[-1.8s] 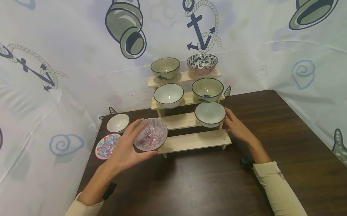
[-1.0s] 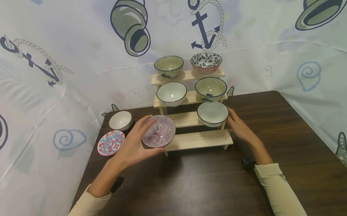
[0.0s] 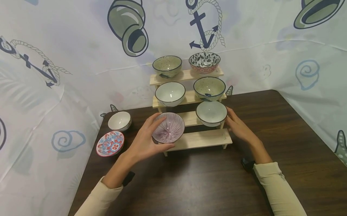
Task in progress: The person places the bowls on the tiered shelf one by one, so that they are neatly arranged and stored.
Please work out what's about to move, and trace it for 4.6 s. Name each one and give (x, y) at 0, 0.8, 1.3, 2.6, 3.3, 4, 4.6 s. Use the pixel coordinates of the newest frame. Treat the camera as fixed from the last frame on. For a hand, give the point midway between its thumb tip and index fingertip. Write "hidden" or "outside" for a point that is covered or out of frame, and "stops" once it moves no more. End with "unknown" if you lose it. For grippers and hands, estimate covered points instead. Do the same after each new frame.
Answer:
purple striped bowl: (168, 128) (172, 124) (174, 122) (175, 119) stops
left hand: (166, 131) (170, 126) (171, 124) (172, 121) (171, 121) (162, 120) (145, 124)

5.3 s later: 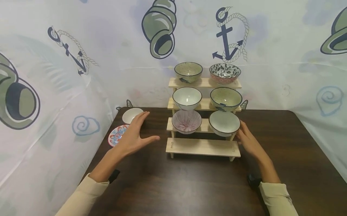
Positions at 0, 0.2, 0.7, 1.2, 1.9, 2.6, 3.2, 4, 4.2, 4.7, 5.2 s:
red and blue floral bowl: (119, 136) (119, 136) (119, 136) (119, 136) (126, 133) (124, 134) (124, 135) (125, 135) (125, 136) (127, 131) (130, 128)
left hand: (151, 125) (148, 125) (141, 125) (134, 125) (126, 128) (122, 132) (122, 136) (123, 136) (123, 135) (123, 131) (128, 128)

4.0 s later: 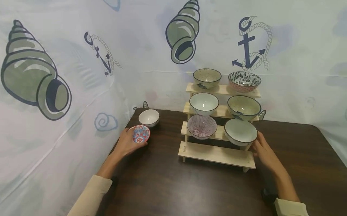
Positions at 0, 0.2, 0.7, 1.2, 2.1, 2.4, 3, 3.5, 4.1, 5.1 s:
red and blue floral bowl: (139, 134) (140, 135) (143, 130) (148, 127) (152, 127) (155, 129) (158, 132) (163, 136) (169, 141) (179, 148)
left hand: (137, 135) (137, 133) (138, 130) (143, 127) (147, 129) (149, 131) (154, 134) (158, 139) (163, 144) (174, 151)

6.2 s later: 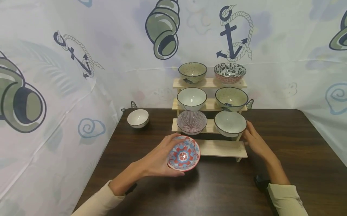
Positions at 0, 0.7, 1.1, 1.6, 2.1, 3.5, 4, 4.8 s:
red and blue floral bowl: (183, 154) (193, 157) (200, 157) (206, 156) (213, 156) (229, 155) (232, 153) (233, 150)
left hand: (180, 155) (190, 159) (196, 160) (202, 159) (209, 159) (224, 157) (227, 154) (228, 153)

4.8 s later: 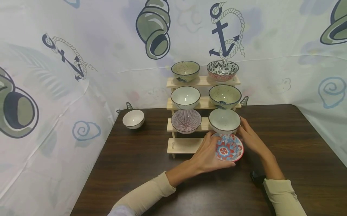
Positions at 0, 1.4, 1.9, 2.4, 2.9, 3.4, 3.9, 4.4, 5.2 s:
left hand: (223, 151) (205, 152) (197, 153) (189, 154) (180, 150) (169, 142) (155, 133) (143, 127) (133, 119)

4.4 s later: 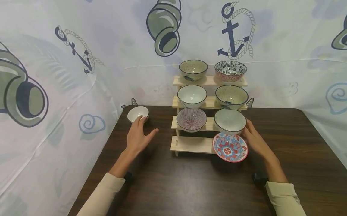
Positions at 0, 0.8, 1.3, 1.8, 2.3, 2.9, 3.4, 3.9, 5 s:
small white bowl: (138, 115) (139, 115) (139, 115) (139, 114) (139, 117) (135, 116) (137, 117) (136, 120) (144, 131)
left hand: (148, 123) (138, 115) (137, 114) (137, 113) (135, 116) (132, 116) (134, 117) (133, 120) (142, 132)

